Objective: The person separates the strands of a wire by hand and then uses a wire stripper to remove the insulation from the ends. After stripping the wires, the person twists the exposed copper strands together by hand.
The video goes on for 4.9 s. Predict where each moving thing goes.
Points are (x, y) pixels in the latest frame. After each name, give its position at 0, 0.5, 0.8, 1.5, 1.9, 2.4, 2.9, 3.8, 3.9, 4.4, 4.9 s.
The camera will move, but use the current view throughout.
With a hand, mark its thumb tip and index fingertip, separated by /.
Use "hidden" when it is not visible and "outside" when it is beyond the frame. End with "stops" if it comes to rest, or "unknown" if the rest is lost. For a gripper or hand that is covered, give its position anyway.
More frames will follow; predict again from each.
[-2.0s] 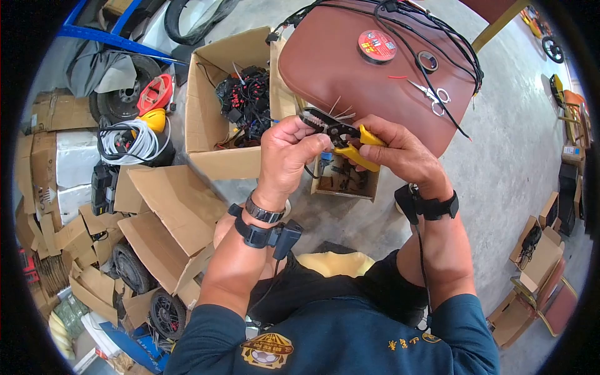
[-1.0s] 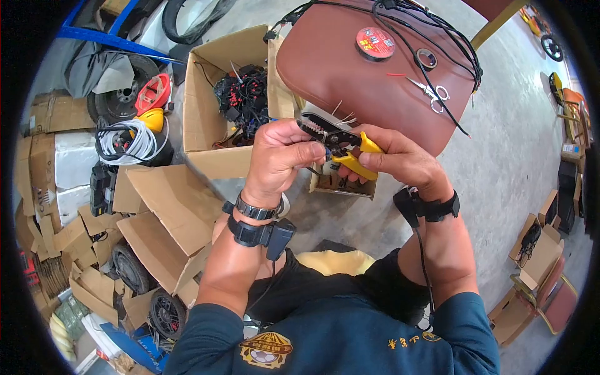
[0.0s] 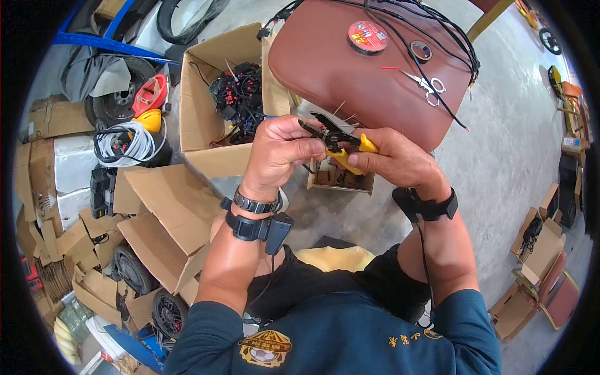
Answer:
yellow-handled wire stripper: (339, 141) (339, 142) (338, 142) (336, 142) (337, 142) (333, 136) (337, 142) (332, 144) (331, 145) (330, 153) (369, 127)
left hand: (317, 148)/(320, 128) (316, 148)/(319, 129) (313, 146)/(314, 127) (315, 146)/(314, 126) (315, 146)/(315, 129) (311, 142)/(314, 122) (313, 148)/(316, 125) (314, 154)/(316, 129) (310, 155)/(312, 131) (315, 165)/(317, 135) (327, 177)/(330, 146)
right hand: (349, 161)/(347, 156) (348, 160)/(353, 155) (345, 160)/(346, 155) (347, 159)/(354, 156) (345, 157)/(353, 156) (342, 155)/(349, 150) (347, 161)/(337, 148) (345, 156)/(337, 141) (346, 155)/(339, 141) (352, 166)/(342, 152) (380, 151)/(368, 139)

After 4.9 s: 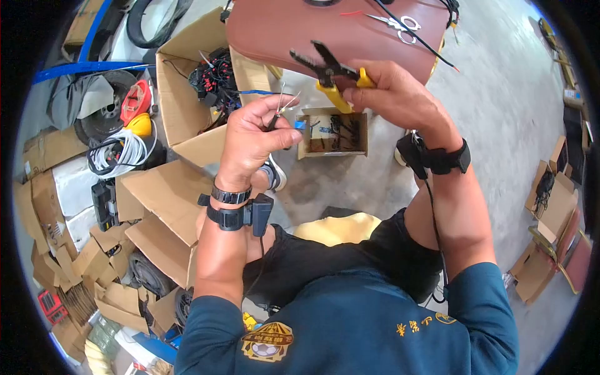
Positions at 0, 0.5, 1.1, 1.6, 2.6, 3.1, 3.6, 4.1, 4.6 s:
yellow-handled wire stripper: (333, 73) (340, 56) (342, 57) (337, 58) (330, 55) (306, 70) (303, 66) (304, 50) (317, 51)
short black cable with blue connector: (274, 122) (304, 132) (311, 128) (308, 127) (264, 106) (240, 69) (228, 68) (237, 37) (253, 39)
left hand: (298, 136)/(296, 103) (319, 142)/(323, 121) (323, 137)/(328, 121) (321, 134)/(326, 119) (258, 87)/(267, 79) (246, 74)/(238, 65) (244, 60)/(231, 54) (241, 42)/(240, 31) (260, 44)/(254, 35)
right hand: (350, 97)/(336, 86) (354, 81)/(346, 72) (354, 82)/(347, 73) (351, 82)/(343, 73) (335, 73)/(331, 77) (314, 88)/(314, 89) (310, 84)/(305, 82) (308, 65)/(301, 66) (322, 69)/(318, 58)

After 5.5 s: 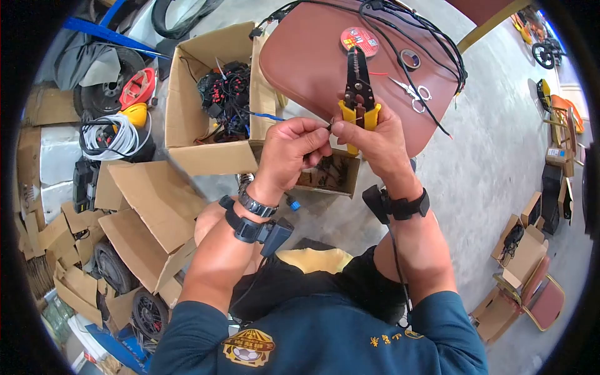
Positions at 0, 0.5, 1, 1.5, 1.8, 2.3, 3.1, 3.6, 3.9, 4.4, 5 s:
yellow-handled wire stripper: (358, 95) (350, 102) (349, 102) (352, 99) (351, 100) (351, 99) (353, 99) (342, 122) (336, 133) stops
short black cable with blue connector: (307, 157) (311, 161) (302, 158) (302, 157) (306, 156) (309, 160) (300, 138) (283, 157) (279, 156) (284, 158) (289, 156)
left hand: (322, 131)/(328, 129) (328, 144)/(330, 144) (319, 135)/(325, 125) (318, 133)/(318, 125) (320, 134)/(323, 125) (323, 134)/(325, 123) (319, 130)/(325, 120) (287, 106)/(293, 96) (288, 108)/(297, 99) (300, 120)/(308, 112) (304, 124)/(311, 113)
right hand: (337, 126)/(341, 103) (339, 130)/(339, 121) (337, 126)/(339, 118) (335, 124)/(337, 114) (335, 126)/(337, 115) (334, 125)/(338, 115) (333, 126)/(337, 113) (342, 133)/(337, 130) (340, 153)/(338, 145) (339, 153)/(334, 149) (342, 153)/(333, 146)

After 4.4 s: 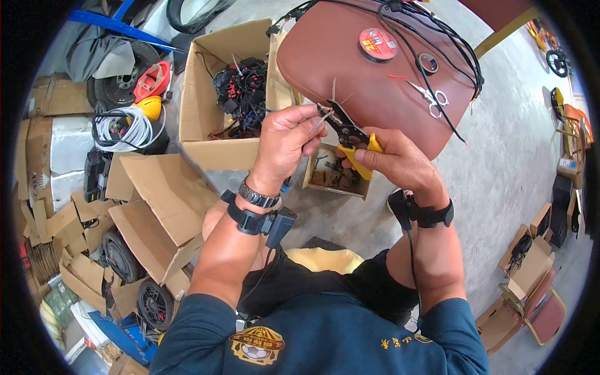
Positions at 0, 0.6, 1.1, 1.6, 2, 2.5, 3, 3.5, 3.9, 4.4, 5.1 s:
short black cable with blue connector: (300, 157) (305, 156) (305, 155) (317, 131) (314, 134) (315, 137) (316, 138) (317, 138) (317, 138) (318, 134) (315, 131)
left hand: (317, 120)/(325, 113) (321, 124)/(329, 114) (321, 124)/(326, 115) (317, 125)/(321, 130) (318, 124)/(325, 115) (321, 126)/(330, 121) (323, 129)/(332, 124) (324, 131)/(331, 124) (324, 131)/(331, 126) (335, 135)/(333, 125) (329, 133)/(328, 128)

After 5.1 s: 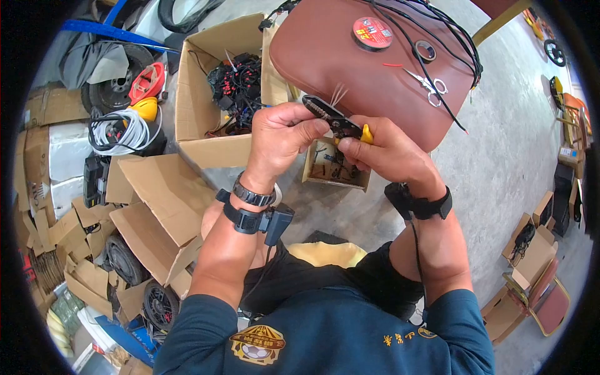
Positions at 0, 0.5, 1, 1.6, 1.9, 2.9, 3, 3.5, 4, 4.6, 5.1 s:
yellow-handled wire stripper: (341, 126) (344, 128) (356, 123) (420, 87) (431, 92) (362, 90) (363, 86) (374, 70) (381, 72) stops
short black cable with blue connector: (310, 124) (299, 159) (293, 159) (330, 157) (335, 158) (317, 132) (317, 130) (318, 135) (316, 135) (321, 136) (309, 122)
left hand: (324, 125)/(324, 119) (326, 128)/(326, 113) (309, 135)/(307, 110) (341, 163)/(340, 155) (345, 164)/(343, 158) (343, 136)/(342, 138) (342, 134)/(343, 133) (329, 111)/(336, 113) (324, 104)/(330, 106) (332, 116)/(337, 114) (330, 116)/(328, 112)
right hand: (342, 146)/(347, 149) (349, 149)/(346, 135) (360, 146)/(353, 132) (413, 104)/(404, 94) (424, 108)/(414, 97) (345, 120)/(348, 101) (347, 115)/(346, 101) (355, 92)/(356, 80) (382, 89)/(390, 61) (355, 96)/(347, 96) (353, 114)/(352, 122)

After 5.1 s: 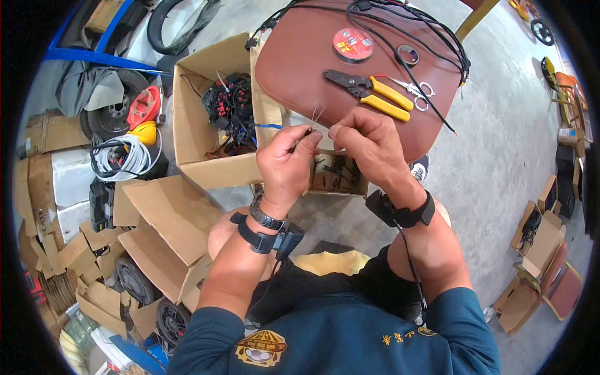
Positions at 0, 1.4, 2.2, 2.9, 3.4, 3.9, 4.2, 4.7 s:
yellow-handled wire stripper: (365, 89) (365, 89) (358, 89) (362, 90) (311, 147) (311, 147) (307, 147) (302, 152)
short black cable with blue connector: (297, 143) (300, 145) (297, 145) (282, 154) (277, 142) (277, 139) (277, 136) (283, 148)
left hand: (316, 136)/(314, 132) (323, 141)/(321, 136) (324, 142)/(319, 138) (280, 120)/(291, 113) (273, 116)/(276, 103) (279, 117)/(284, 106) (279, 117)/(283, 106) (278, 118)/(275, 107)
right hand: (337, 133)/(338, 140) (341, 136)/(339, 130) (369, 109)/(369, 92) (375, 108)/(364, 88) (321, 165)/(309, 160) (323, 165)/(311, 161) (322, 164)/(308, 161) (316, 168)/(302, 165)

